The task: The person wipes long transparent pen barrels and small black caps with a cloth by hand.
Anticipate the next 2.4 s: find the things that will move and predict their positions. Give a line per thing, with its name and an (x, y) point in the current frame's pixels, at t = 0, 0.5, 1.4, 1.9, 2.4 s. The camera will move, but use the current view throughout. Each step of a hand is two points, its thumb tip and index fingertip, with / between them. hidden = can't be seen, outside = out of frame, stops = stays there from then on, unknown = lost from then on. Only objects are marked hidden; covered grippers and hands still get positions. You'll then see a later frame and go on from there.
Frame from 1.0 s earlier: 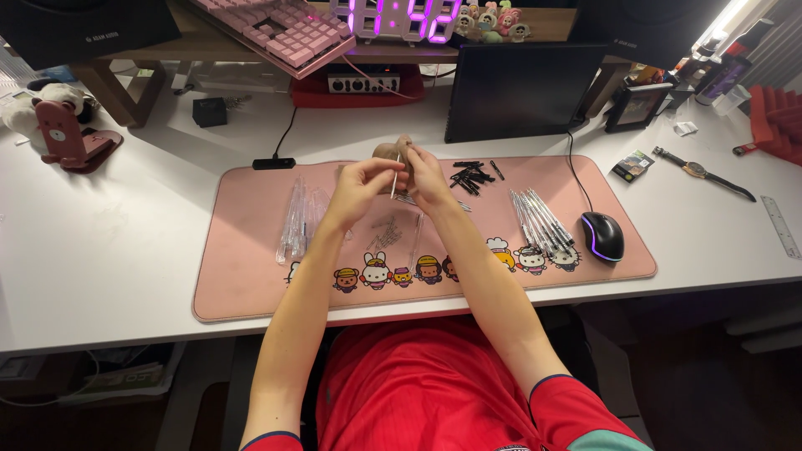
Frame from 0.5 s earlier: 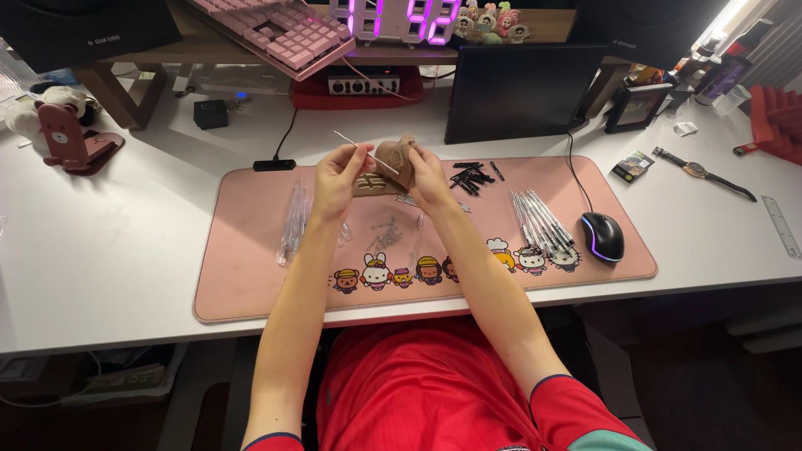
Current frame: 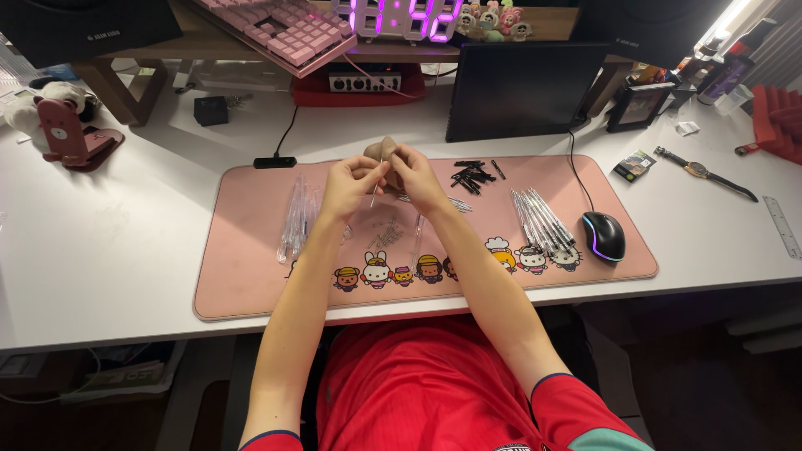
thin white pen refill: (376, 185) (394, 159) stops
right hand: (387, 159)/(378, 157) (407, 145)/(400, 141) (404, 145)/(397, 142) (406, 142)/(399, 140) (411, 139)/(405, 135)

